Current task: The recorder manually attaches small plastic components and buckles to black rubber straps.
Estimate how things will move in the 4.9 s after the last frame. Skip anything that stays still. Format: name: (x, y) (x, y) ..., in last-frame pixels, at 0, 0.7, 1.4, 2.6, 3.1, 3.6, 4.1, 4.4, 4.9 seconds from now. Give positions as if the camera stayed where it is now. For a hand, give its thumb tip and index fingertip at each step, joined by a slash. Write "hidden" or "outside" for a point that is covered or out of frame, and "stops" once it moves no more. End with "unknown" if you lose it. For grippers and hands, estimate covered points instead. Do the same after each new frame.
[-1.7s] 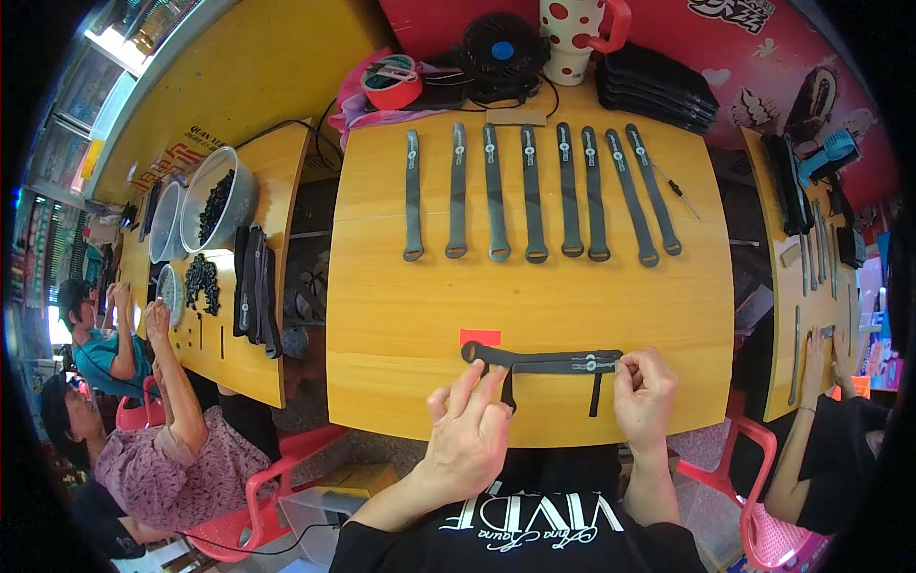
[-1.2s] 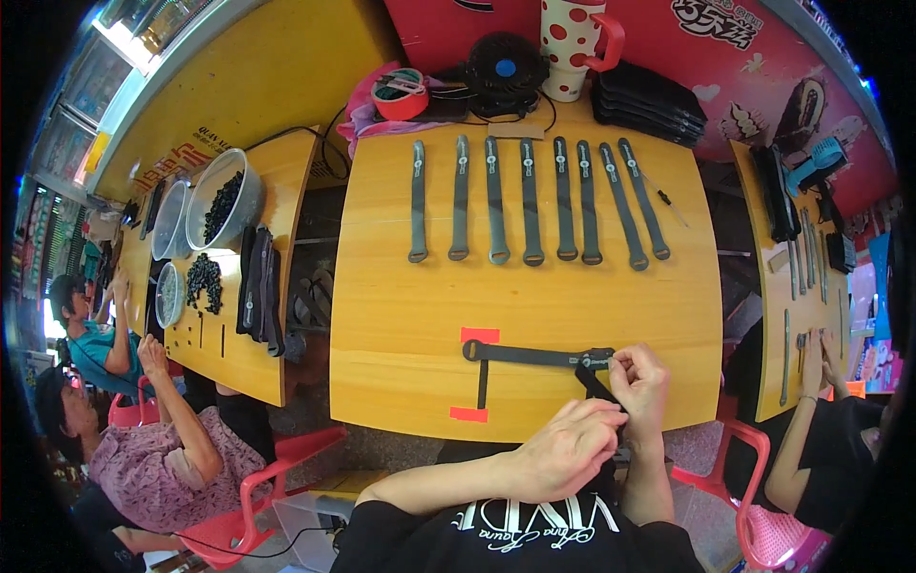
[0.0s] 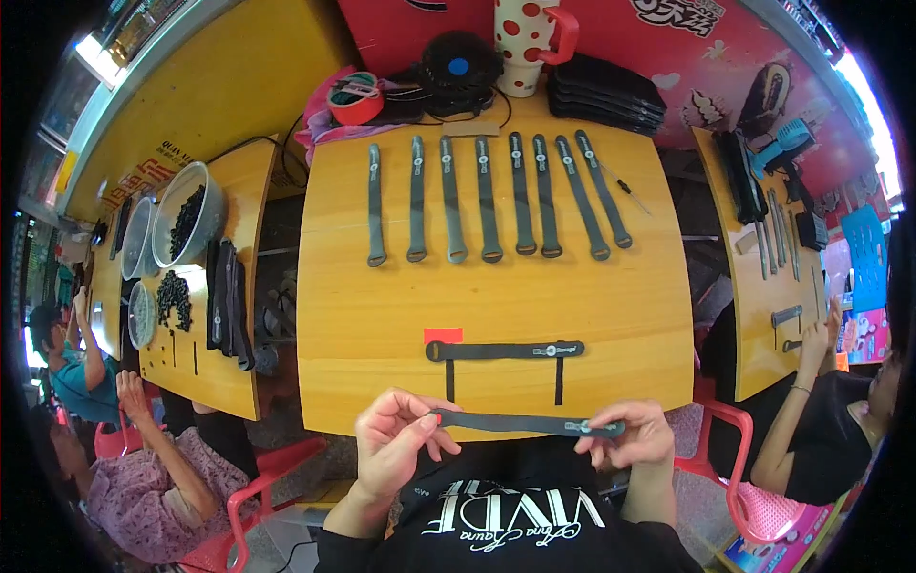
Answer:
black strap with white logo: (522, 424) (502, 364) (508, 357) (505, 367) stops
left hand: (428, 416)/(426, 417) (426, 364)/(423, 355) (418, 381)/(427, 377) (418, 369)/(422, 367) stops
right hand: (609, 454)/(596, 430) (579, 365)/(578, 353) (580, 387)/(583, 373) (584, 364)/(591, 361) (583, 363)/(591, 361) stops

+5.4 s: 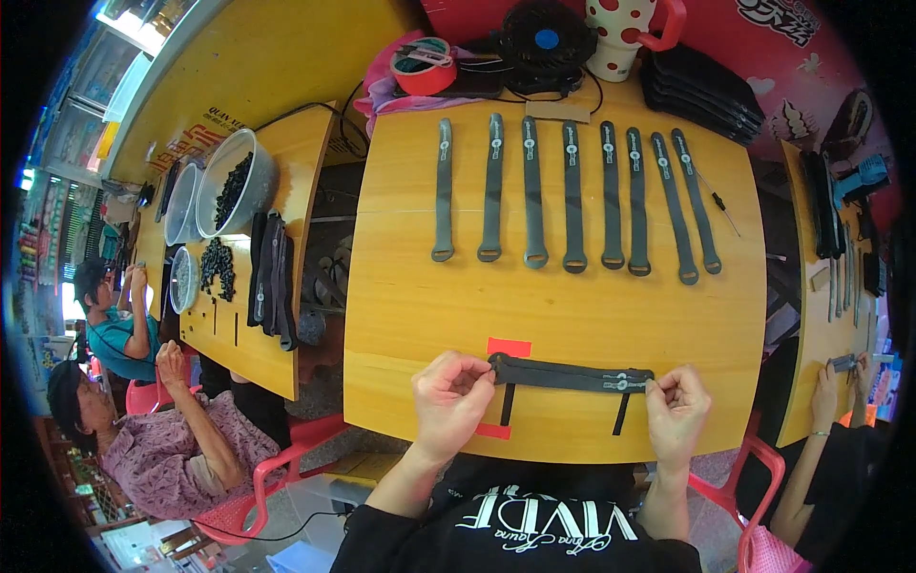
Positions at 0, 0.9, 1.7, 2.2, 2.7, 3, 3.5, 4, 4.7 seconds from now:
left hand: (487, 372)/(484, 372) (490, 367)/(487, 369) (484, 368)/(483, 367) (580, 457)/(590, 401) (593, 460)/(597, 394) (599, 455)/(605, 395) (606, 461)/(625, 397) (561, 429)/(542, 331) (603, 469)/(615, 390)
right hand: (651, 383)/(661, 392) (651, 385)/(662, 392) (649, 379)/(659, 388) (649, 376)/(658, 387) (647, 378)/(656, 388) (657, 378)/(662, 381) (648, 379)/(660, 364) (614, 340)/(632, 301) (637, 383)/(651, 371)

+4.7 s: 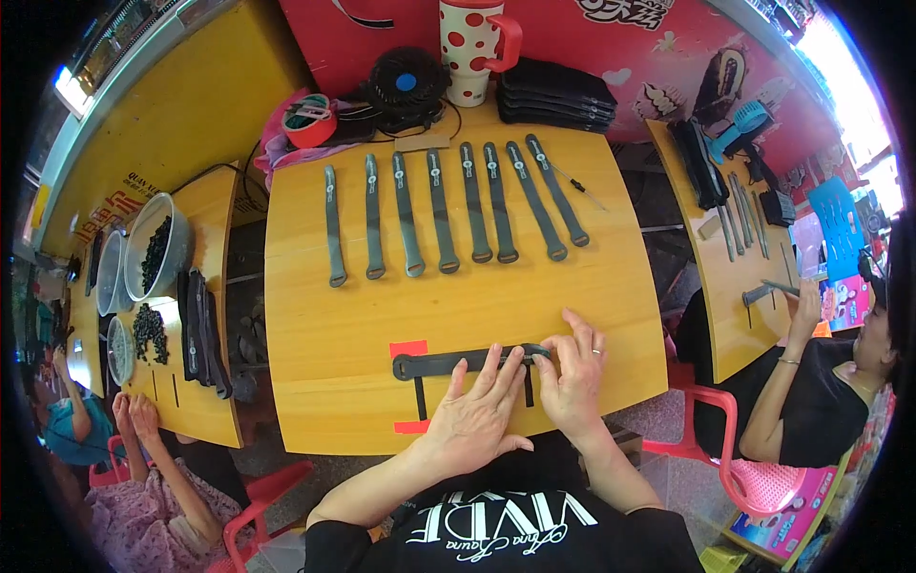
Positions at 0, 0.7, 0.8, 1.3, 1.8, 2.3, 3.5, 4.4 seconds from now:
black strap with white logo: (558, 191) (558, 191) (558, 191) (558, 191) (558, 191) (558, 191) (558, 191) (641, 198)
right hand: (538, 359)/(547, 345) (542, 358)/(542, 357) (542, 355)/(542, 354) (545, 347)/(547, 348) (544, 348)/(545, 349) (544, 346)/(547, 345) (568, 337)/(570, 316) (623, 237)/(620, 229)

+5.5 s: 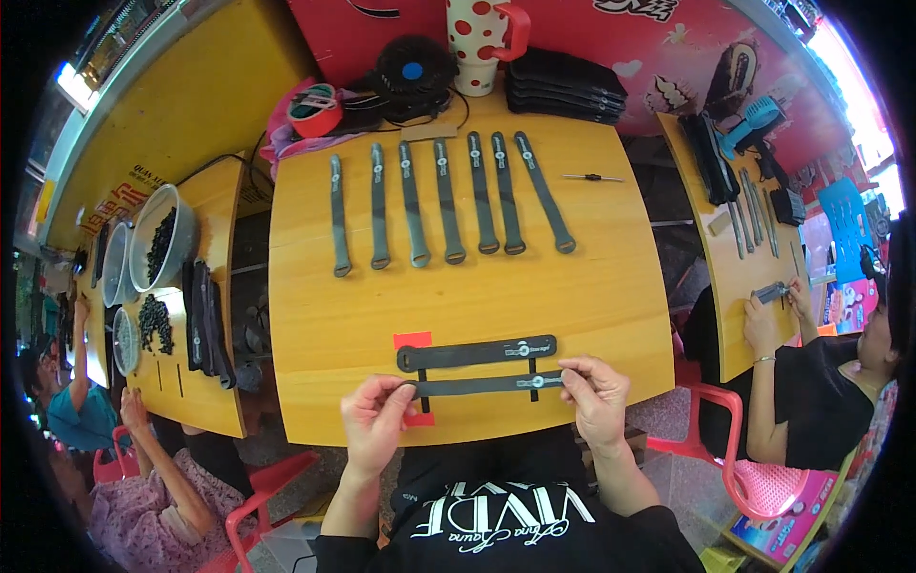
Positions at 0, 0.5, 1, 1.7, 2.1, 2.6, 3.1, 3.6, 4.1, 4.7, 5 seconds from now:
black strap with white logo: (487, 385) (484, 368) (483, 367) (483, 364) (484, 362) (484, 359) (485, 358) stops
left hand: (410, 388)/(411, 388) (401, 379)/(401, 379) stops
right hand: (559, 377)/(561, 367) (560, 368)/(561, 360) (557, 364)/(569, 357) stops

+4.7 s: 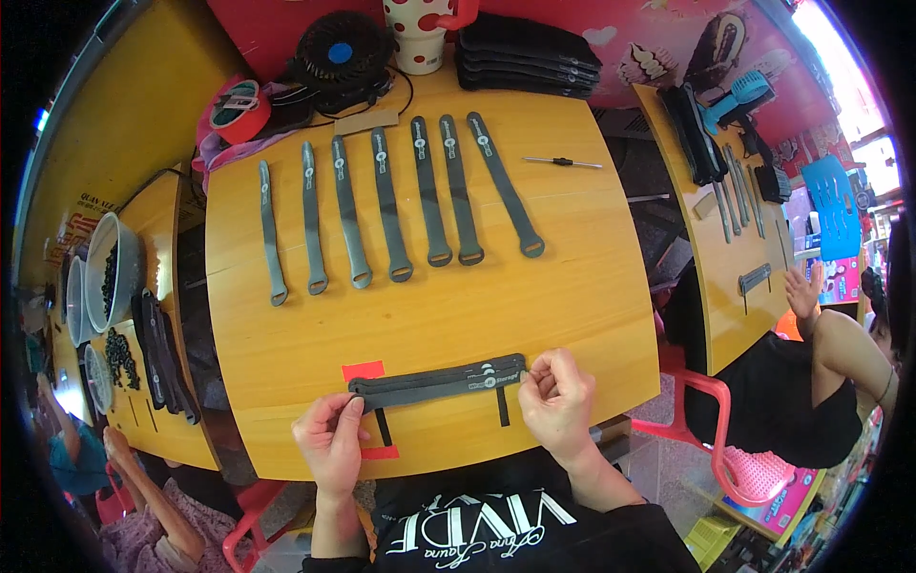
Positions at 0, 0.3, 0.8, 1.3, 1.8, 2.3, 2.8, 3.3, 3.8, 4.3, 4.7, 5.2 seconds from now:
black strap with white logo: (505, 185) (505, 185) (505, 185) (505, 185) (505, 185) (505, 185) (505, 185) (505, 185) (520, 195) (521, 424) (444, 399) (481, 452)
left hand: (356, 401)/(358, 402) (356, 400)/(358, 401) (358, 400)/(360, 400) (370, 398)/(366, 403) (368, 394)/(353, 397) (355, 392)/(346, 393) (438, 468)/(382, 386) (458, 433)/(430, 375) (524, 398)/(518, 362) (443, 428)/(444, 427) (375, 413)/(380, 413) (452, 481)/(456, 474)
right hand: (528, 372)/(538, 375) (527, 372)/(537, 375) (530, 370)/(538, 374) (537, 370)/(544, 371) (537, 369)/(545, 370) (536, 367)/(544, 368) (482, 406)/(503, 363) (546, 278)/(560, 251) (508, 223)/(513, 215) (568, 393)/(580, 382) (534, 384)/(534, 376) (500, 422)/(489, 400)

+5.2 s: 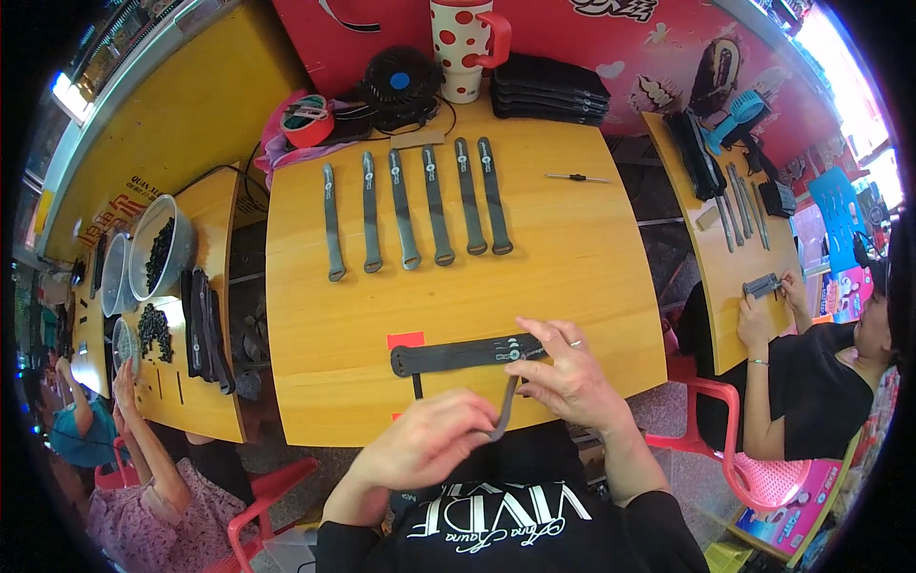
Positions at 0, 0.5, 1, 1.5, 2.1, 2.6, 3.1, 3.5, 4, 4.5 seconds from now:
black strap with white logo: (507, 407) (586, 373) (625, 393) (472, 367) stops
left hand: (479, 435)/(484, 425) (606, 430)/(608, 422) (587, 439)/(593, 429) (392, 374)/(397, 373) stops
right hand: (523, 396)/(514, 370) (573, 358)/(565, 354) (644, 365)/(645, 363) (548, 365)/(546, 359) (547, 366)/(560, 355) stops

